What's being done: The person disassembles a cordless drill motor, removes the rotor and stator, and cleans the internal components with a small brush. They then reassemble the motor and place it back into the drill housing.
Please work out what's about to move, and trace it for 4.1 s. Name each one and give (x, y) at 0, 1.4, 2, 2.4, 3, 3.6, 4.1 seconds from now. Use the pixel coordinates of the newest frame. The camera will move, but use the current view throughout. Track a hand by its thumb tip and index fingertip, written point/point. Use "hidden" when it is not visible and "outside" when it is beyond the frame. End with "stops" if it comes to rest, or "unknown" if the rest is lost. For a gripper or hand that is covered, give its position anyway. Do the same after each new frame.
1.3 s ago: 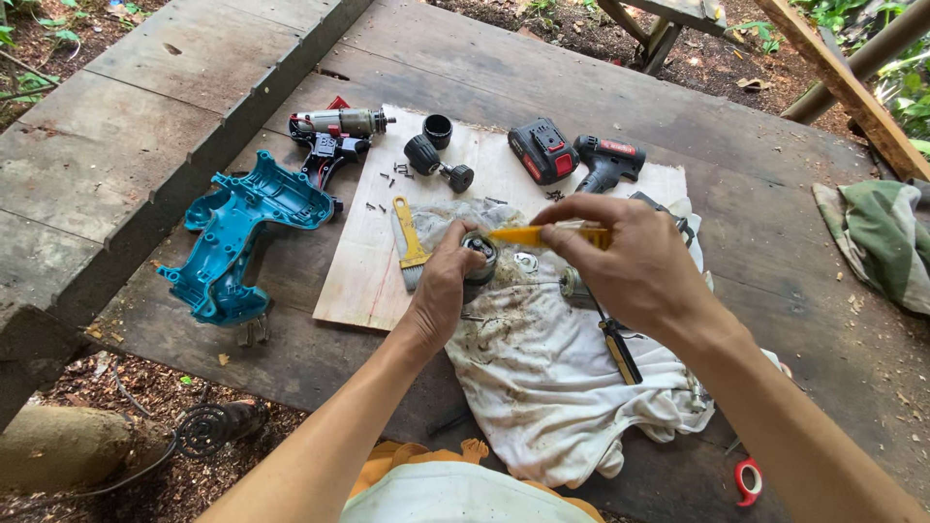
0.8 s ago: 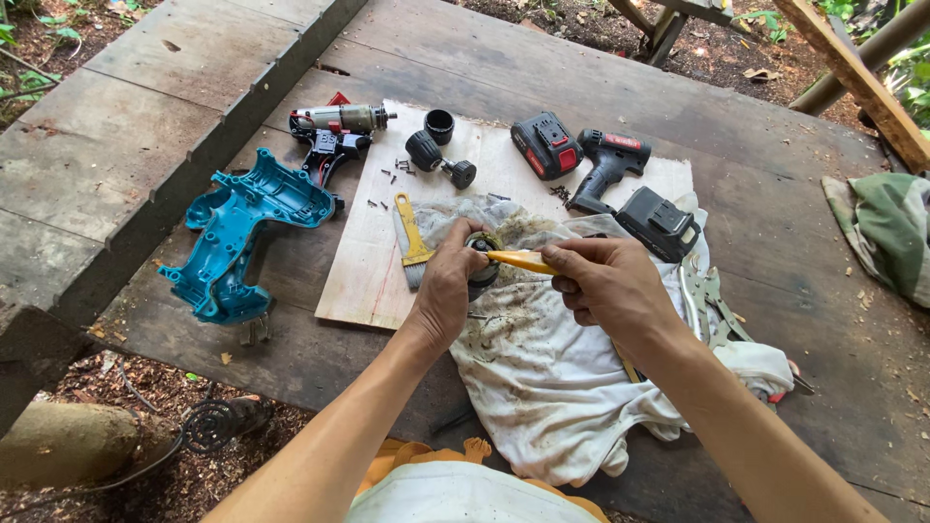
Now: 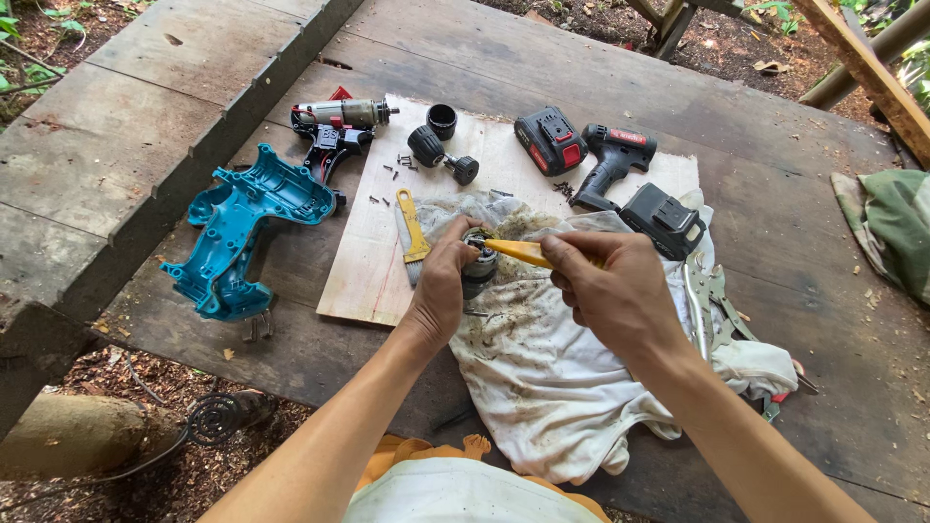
cylindrical drill gearbox: (478, 253) (483, 245) (486, 245) (489, 248) (499, 260) (492, 255) (484, 255)
yellow utility knife: (530, 253) (523, 262) (521, 266) (554, 246) (559, 254) (556, 246) (550, 237)
left hand: (467, 248)/(489, 235) (487, 269)/(489, 232) (490, 261)/(490, 238) (492, 268)/(491, 246) (505, 288)/(506, 260) (485, 257)/(508, 243) (473, 248)/(496, 239)
right hand: (547, 243)/(531, 248) (539, 270)/(535, 245) (542, 277)/(524, 247) (566, 254)/(545, 229) (569, 245)/(548, 245) (563, 233)/(548, 230) (558, 227)/(548, 226)

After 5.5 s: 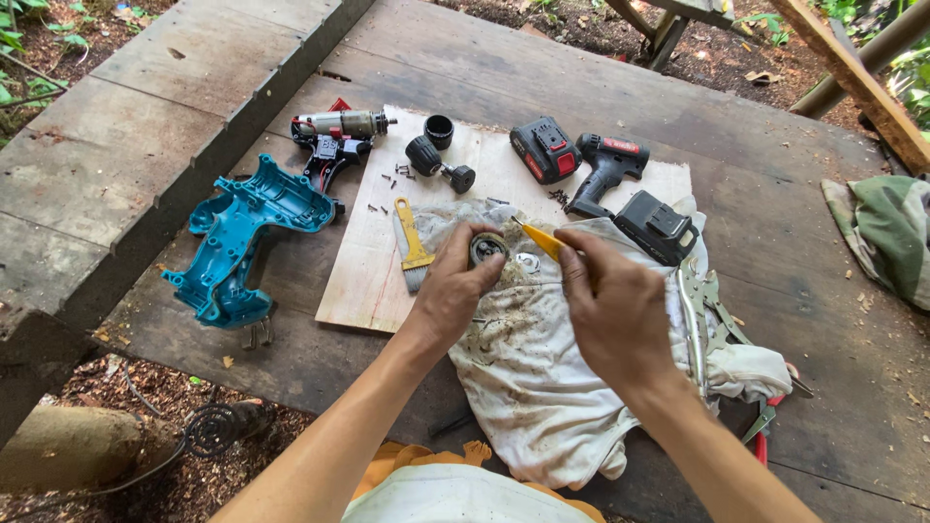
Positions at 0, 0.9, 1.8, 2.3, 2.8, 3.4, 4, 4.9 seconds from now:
cylindrical drill gearbox: (487, 251) (482, 260) (477, 258) (498, 185) (496, 191) (514, 211) (507, 210) (528, 214)
yellow utility knife: (546, 243) (503, 314) stops
left hand: (498, 255)/(499, 243) (505, 274)/(480, 239) (508, 279)/(474, 241) (528, 199)/(494, 160) (532, 216)/(491, 166) (544, 241)/(511, 190) (542, 238)/(506, 185) (563, 250)/(528, 188)
right hand: (565, 255)/(563, 235) (500, 257)/(491, 234) (530, 251)/(530, 245) (509, 271)/(502, 263) (501, 251)/(468, 249) (498, 243)/(504, 286) (520, 263)/(485, 246) (501, 270)/(496, 293)

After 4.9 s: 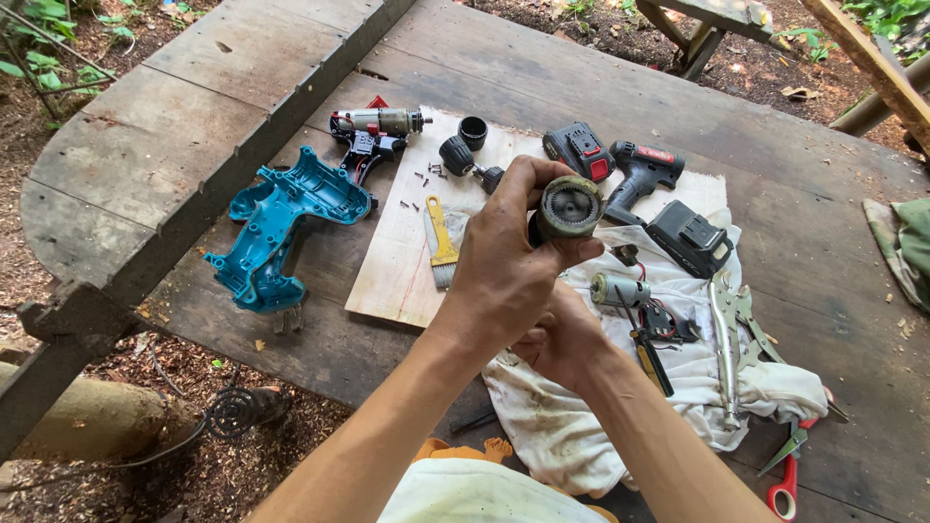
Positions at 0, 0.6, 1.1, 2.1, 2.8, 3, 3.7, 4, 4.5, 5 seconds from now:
cylindrical drill gearbox: (568, 211) (574, 210) (570, 211) (565, 211) (532, 226) (522, 241) (509, 268) (507, 263) stops
round metal washer plate: hidden hidden hidden hidden hidden (558, 267) (550, 241) (534, 237) (513, 256) (509, 258)
left hand: (604, 248)/(572, 184) (610, 250)/(578, 188) (601, 251)/(572, 188) (603, 252)/(571, 186) (566, 253)/(535, 201) (553, 269)/(526, 220) (530, 290)/(517, 252) (519, 280)/(513, 248) (530, 285)/(516, 246) (524, 287)/(511, 246)
right hand: (534, 266)/(529, 289) (526, 276)/(538, 291) (572, 276)/(550, 258) (563, 275)/(539, 272) (558, 264)/(574, 257) (563, 262)/(567, 260) (565, 254)/(570, 247) (553, 237)/(546, 236) (523, 240)/(518, 231) (523, 231)/(520, 229)

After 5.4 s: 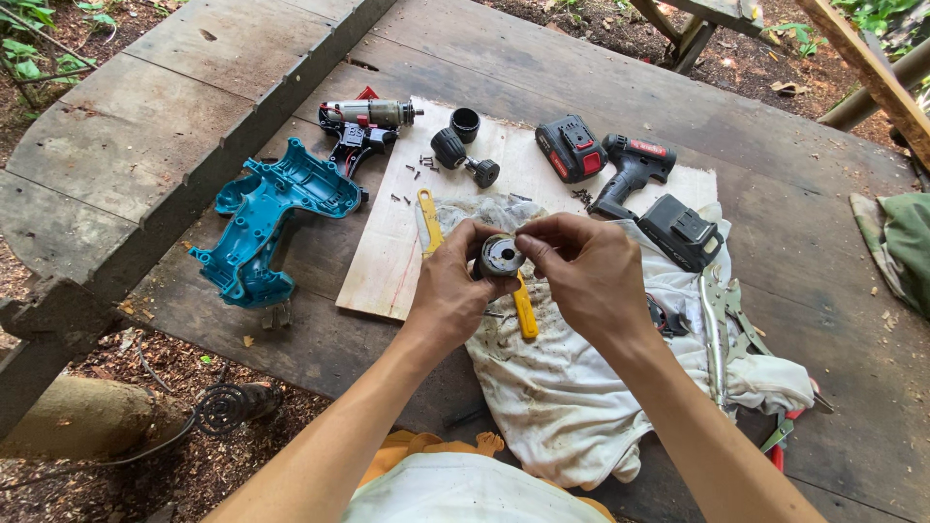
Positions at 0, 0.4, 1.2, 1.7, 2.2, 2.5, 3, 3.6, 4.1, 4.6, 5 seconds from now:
round metal washer plate: (503, 254) (498, 253) (497, 249) (497, 253) (503, 256) (504, 261) (507, 265) (504, 354) (504, 354) (527, 328) (555, 239)
left hand: (519, 282)/(505, 242) (519, 281)/(500, 245) (521, 282)/(494, 245) (523, 283)/(496, 244) (526, 285)/(504, 247) (533, 293)/(511, 251) (538, 288)/(512, 252) (514, 280)/(497, 243) (506, 280)/(489, 243) (520, 286)/(498, 247) (512, 287)/(507, 242)
right hand: (523, 242)/(522, 233) (514, 255)/(509, 233) (547, 245)/(541, 232) (529, 268)/(520, 248) (523, 254)/(512, 245) (515, 276)/(525, 263) (514, 274)/(534, 258) (539, 243)/(539, 235) (519, 363)/(525, 341) (521, 327)/(536, 323) (561, 230)/(556, 229)

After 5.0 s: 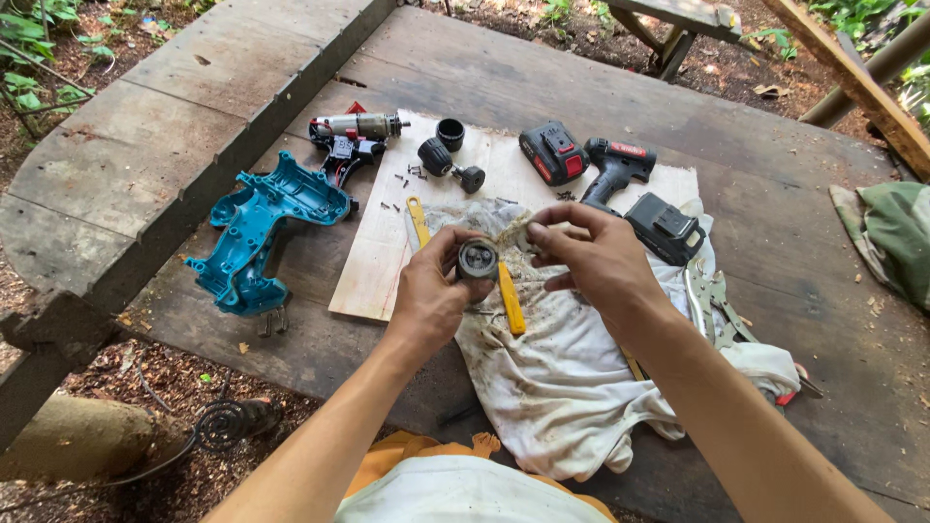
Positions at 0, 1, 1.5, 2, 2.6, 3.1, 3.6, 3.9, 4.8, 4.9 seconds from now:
round metal washer plate: (529, 237) (477, 232) (487, 233) (497, 236) (498, 242) (496, 248) (480, 253) stops
left hand: (494, 287)/(486, 244) (456, 260)/(462, 228) (462, 262)/(476, 222) (485, 280)/(471, 235) (484, 284)/(495, 243) (481, 285)/(488, 240) stops
right hand: (536, 229)/(532, 228) (483, 225)/(474, 219) (497, 228)/(488, 222) (507, 228)/(498, 222) (511, 231)/(500, 226) (504, 238)/(496, 232) (492, 244)/(484, 236) (492, 242)/(490, 231) (473, 240)/(473, 227) (488, 228)/(488, 217)

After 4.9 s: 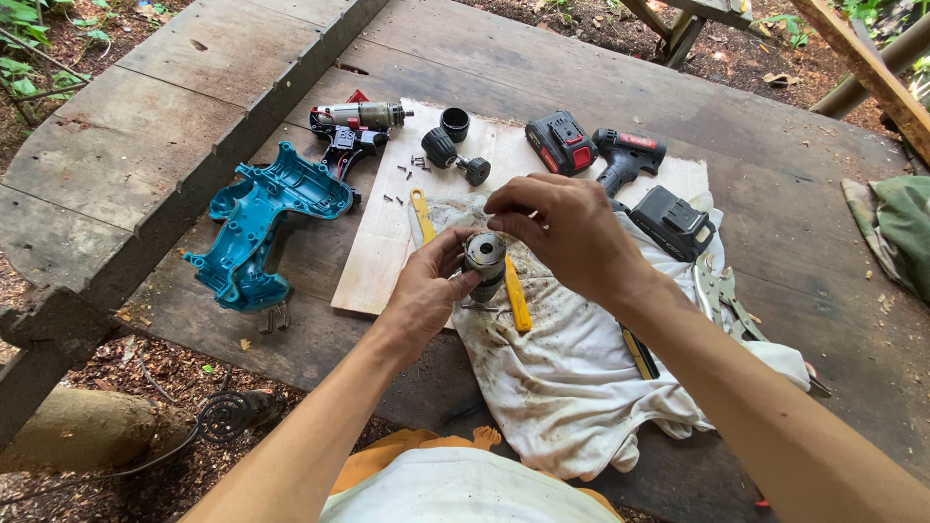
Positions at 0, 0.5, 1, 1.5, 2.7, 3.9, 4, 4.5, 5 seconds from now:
cylindrical drill gearbox: (485, 261) (488, 265) (492, 267) (499, 263) (494, 269) (499, 268) stops
round metal washer plate: (487, 248) (490, 253) (496, 256) (505, 256) (501, 260) (505, 259) (504, 257) (505, 263) (509, 266)
left hand: (488, 276)/(488, 234) (495, 276)/(492, 236) (501, 281)/(500, 244) (506, 281)/(506, 241) (500, 283)/(507, 245) (500, 282)/(505, 247) (500, 280)/(505, 244) (500, 281)/(510, 250) (498, 285)/(515, 251)
right hand: (494, 220)/(495, 209) (500, 258)/(495, 235) (506, 263)/(503, 252) (531, 237)/(524, 233) (514, 265)/(520, 255) (518, 284)/(521, 253) (512, 284)/(517, 251) (516, 284)/(516, 258) (523, 293)/(523, 259)

